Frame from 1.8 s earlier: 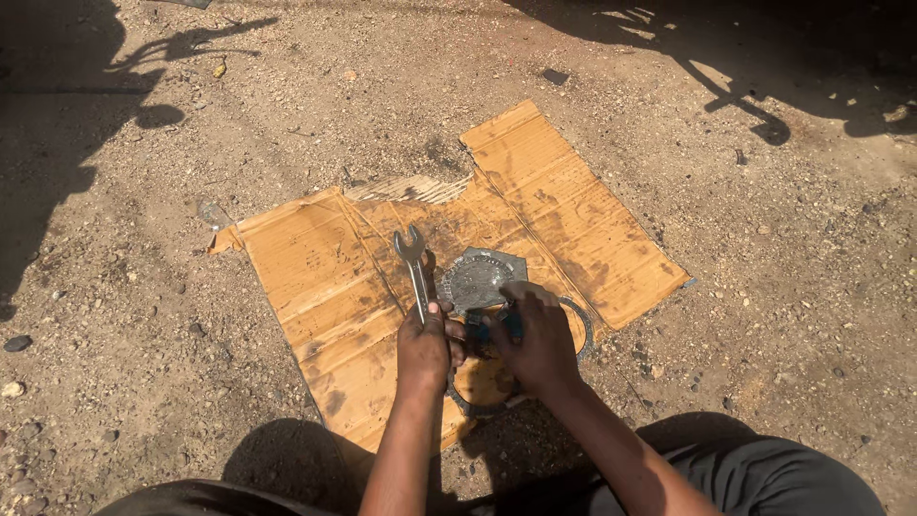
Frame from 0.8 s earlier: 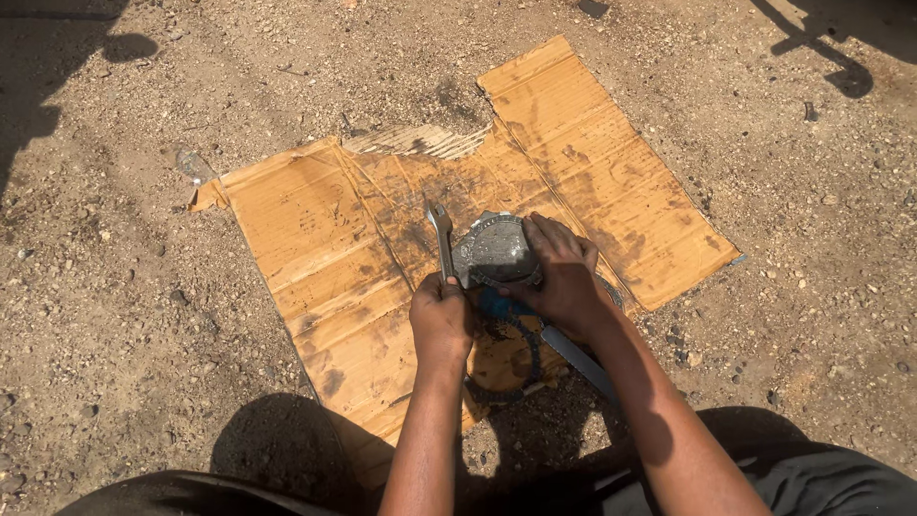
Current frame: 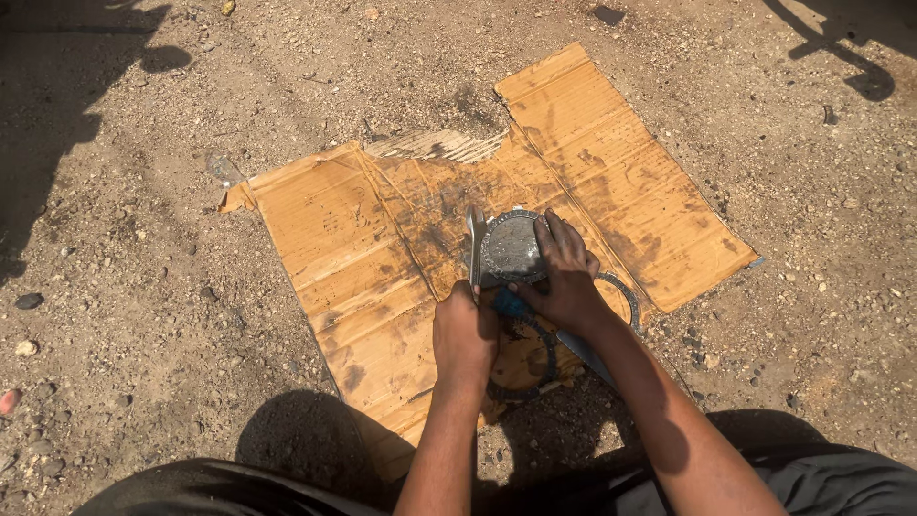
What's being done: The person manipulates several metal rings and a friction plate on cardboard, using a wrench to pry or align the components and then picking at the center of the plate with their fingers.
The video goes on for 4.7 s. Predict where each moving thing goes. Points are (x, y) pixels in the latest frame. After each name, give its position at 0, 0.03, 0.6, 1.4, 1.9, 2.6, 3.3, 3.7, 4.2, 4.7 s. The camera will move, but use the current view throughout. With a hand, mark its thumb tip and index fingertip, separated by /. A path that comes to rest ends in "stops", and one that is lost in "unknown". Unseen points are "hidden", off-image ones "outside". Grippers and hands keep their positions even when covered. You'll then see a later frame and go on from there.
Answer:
silver open-end wrench: (474, 280) (467, 285) (444, 259) (437, 262) (456, 271) (471, 265) (413, 258) (460, 271) (450, 272) (450, 277)
toothed clutch friction ring: (513, 245) (512, 246) (505, 233) (484, 240) (511, 249) (514, 227) (512, 233) (518, 229) (514, 229) (512, 235)
left hand: (471, 290)/(476, 296) (470, 288)/(475, 297) (445, 265)/(466, 276) (435, 261)/(456, 275) (455, 267)/(472, 285) (470, 271)/(486, 291) (414, 266)/(419, 290) (457, 284)/(455, 296) (453, 293)/(452, 308) (446, 289)/(449, 304)
right hand: (513, 291)/(539, 219) (513, 291)/(541, 219) (512, 269)/(541, 208) (508, 272)/(494, 242) (535, 271)/(544, 236) (516, 261)/(545, 205) (521, 277)/(547, 214) stops

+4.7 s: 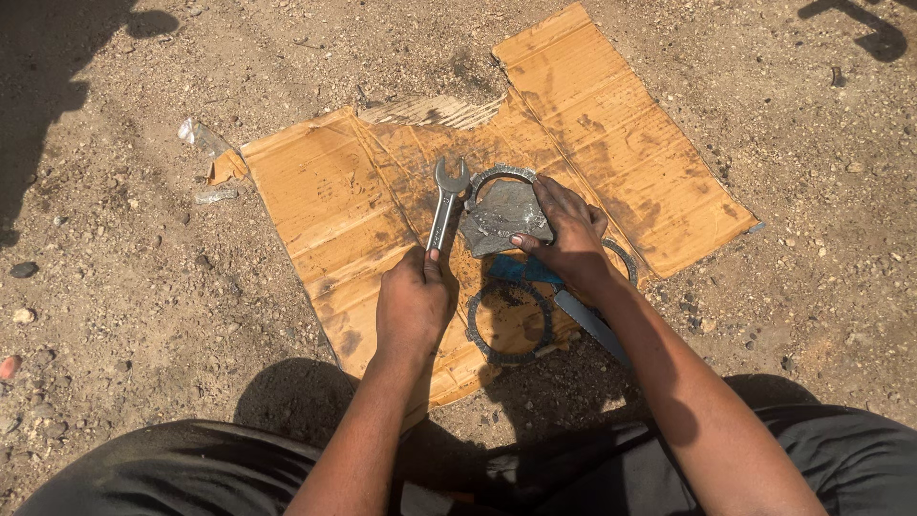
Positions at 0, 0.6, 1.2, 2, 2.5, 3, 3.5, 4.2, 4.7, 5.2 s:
silver open-end wrench: (438, 244) (451, 231) (454, 231) (455, 230) (475, 271) (478, 268) (455, 248) (454, 259) (441, 242) (439, 223)
left hand: (434, 254)/(439, 271) (455, 249)/(443, 266) (456, 257)/(448, 271) (457, 257)/(457, 277) (473, 269)/(471, 291) (479, 272)/(477, 294) (454, 250)/(456, 270) (455, 265)/(447, 286) (436, 257)/(414, 269) (439, 241)/(424, 248)
right hand: (515, 243)/(539, 179) (516, 239)/(539, 179) (516, 238)/(538, 178) (518, 237)/(543, 179) (517, 236)/(543, 177) (512, 241)/(547, 196) (508, 237)/(542, 183) (510, 245)/(543, 183) (512, 243)/(551, 176) (515, 232)/(561, 164)

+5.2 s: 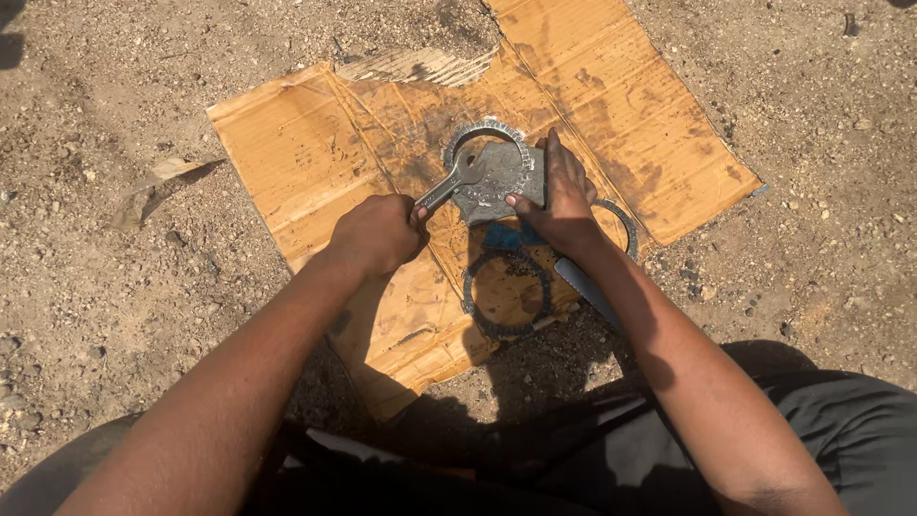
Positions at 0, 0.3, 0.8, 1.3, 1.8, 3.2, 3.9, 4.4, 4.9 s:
silver open-end wrench: (430, 202) (406, 189) (410, 189) (414, 194) (423, 202) (417, 194) (424, 226) (421, 210) (420, 217)
toothed clutch friction ring: (489, 162) (471, 188) (477, 171) (482, 171) (492, 169) (493, 173) (494, 182) (497, 173) (495, 182)
left hand: (430, 221)/(415, 229) (398, 200)/(391, 216) (402, 204)/(395, 223) (406, 204)/(395, 228) (412, 208)/(402, 233) (409, 208)/(406, 230) (420, 239)/(416, 256) (424, 237)/(413, 257) (409, 225)/(403, 239)
right hand: (510, 209)/(557, 135) (511, 215)/(522, 154) (502, 228)/(517, 179) (499, 217)/(523, 195) (497, 214)/(522, 184) (505, 212)/(534, 142) (499, 214)/(531, 159) stops

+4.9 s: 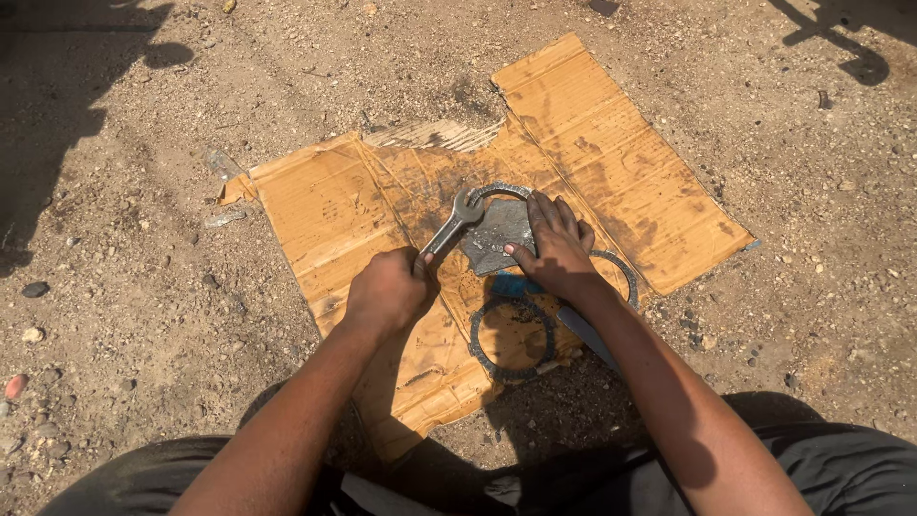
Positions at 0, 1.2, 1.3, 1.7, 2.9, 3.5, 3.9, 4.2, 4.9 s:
silver open-end wrench: (434, 248) (441, 245) (436, 236) (430, 240) (430, 240) (413, 219) (428, 235) (419, 241) (425, 241)
left hand: (424, 255)/(417, 268) (429, 257)/(420, 266) (421, 248)/(415, 261) (420, 250)/(406, 268) (416, 253)/(407, 272) (407, 234)/(397, 248) (419, 245)/(402, 258) (414, 244)/(404, 257) (423, 251)/(415, 259)
right hand: (504, 244)/(532, 195) (506, 241)/(533, 191) (507, 244)/(537, 193) (507, 258)/(544, 195) (493, 260)/(533, 184) (494, 256)/(537, 189) (486, 263)/(528, 191) stops

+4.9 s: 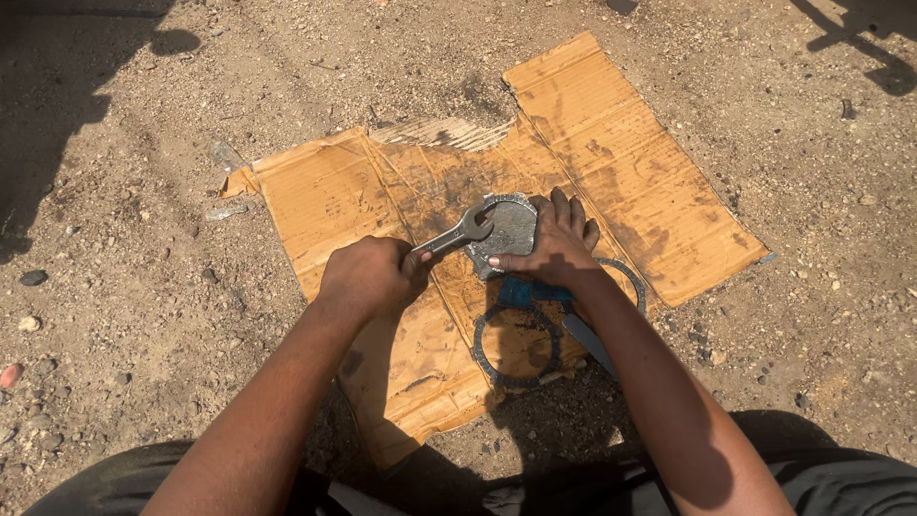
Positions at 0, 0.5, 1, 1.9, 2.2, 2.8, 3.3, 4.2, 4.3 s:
silver open-end wrench: (433, 247) (434, 262) (425, 246) (426, 259) (437, 243) (431, 239) (434, 239) (426, 271) (424, 244)
left hand: (431, 257)/(422, 264) (428, 266)/(415, 282) (426, 259)/(414, 274) (428, 262)/(411, 276) (432, 265)/(417, 280) (427, 245)/(415, 263) (428, 248)/(410, 265) (424, 273)/(406, 280) (417, 258)/(406, 268)
right hand: (495, 268)/(548, 198) (496, 264)/(545, 196) (497, 264)/(540, 199) (499, 265)/(542, 198) (501, 268)/(544, 203) (496, 273)/(530, 203) (488, 276)/(548, 206) stops

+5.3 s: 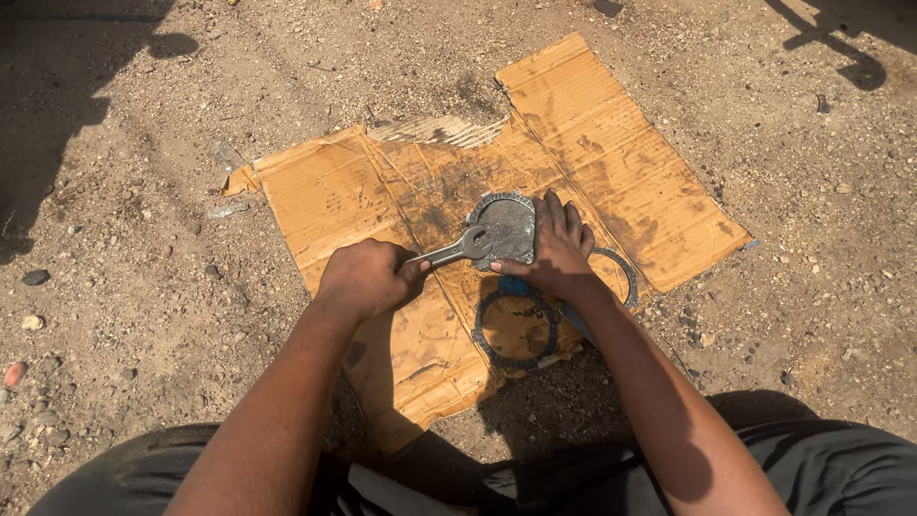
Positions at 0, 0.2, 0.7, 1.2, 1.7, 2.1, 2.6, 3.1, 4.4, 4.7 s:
silver open-end wrench: (431, 259) (433, 260) (459, 236) (479, 186) (562, 199) (563, 185) (569, 204) (559, 222) (549, 250) (535, 254)
left hand: (428, 269)/(412, 284) (428, 266)/(417, 282) (449, 256)/(456, 266) (481, 220)/(490, 214) (462, 192)/(465, 187) (477, 214)/(468, 219) (477, 214)/(458, 222) stops
right hand: (493, 276)/(540, 199) (494, 274)/(542, 199) (502, 248)/(532, 197) (483, 270)/(474, 253) (505, 230)/(514, 225) (505, 201)/(504, 204) (512, 207)/(511, 207) (518, 217)/(518, 224) (513, 224)/(507, 237) (500, 227)/(498, 233)

